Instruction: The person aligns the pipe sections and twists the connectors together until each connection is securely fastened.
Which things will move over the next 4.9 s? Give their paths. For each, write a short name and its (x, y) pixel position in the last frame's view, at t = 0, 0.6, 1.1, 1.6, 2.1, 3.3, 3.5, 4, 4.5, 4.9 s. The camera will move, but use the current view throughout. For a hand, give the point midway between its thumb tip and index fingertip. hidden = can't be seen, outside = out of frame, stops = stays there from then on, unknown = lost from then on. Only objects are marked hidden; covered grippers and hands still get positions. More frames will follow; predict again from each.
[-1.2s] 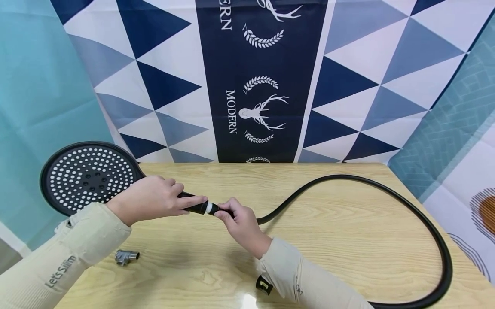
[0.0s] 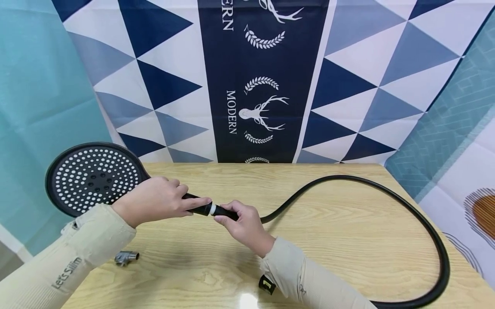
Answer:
black shower hose with connector: (375, 185) (372, 186) (372, 187) (376, 189) (377, 186) (380, 187) (382, 186) (384, 188) stops

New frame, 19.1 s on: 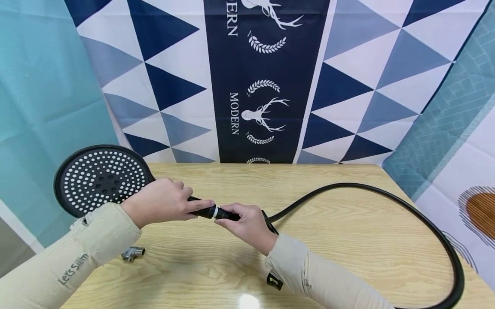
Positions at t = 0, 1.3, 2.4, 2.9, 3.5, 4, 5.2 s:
black round shower head: (121, 185) (124, 182) (130, 178) (131, 180) (136, 180) (136, 181) (140, 173)
left hand: (210, 210) (213, 205) (218, 202) (219, 202) (217, 206) (219, 205) (222, 196)
right hand: (225, 217) (229, 209) (237, 208) (236, 207) (234, 210) (234, 213) (239, 208)

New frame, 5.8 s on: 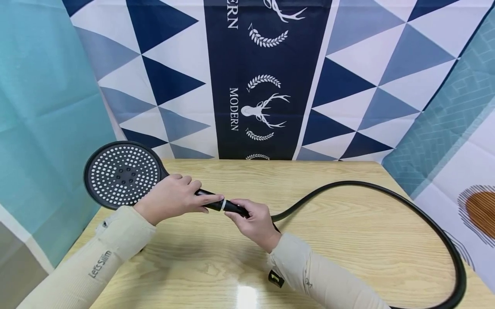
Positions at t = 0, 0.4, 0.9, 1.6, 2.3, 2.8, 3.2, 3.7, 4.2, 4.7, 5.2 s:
black shower hose with connector: (383, 190) (383, 192) (385, 191) (382, 192) (385, 192) (387, 192) (386, 193) (384, 195) (391, 200) (388, 197) (387, 197)

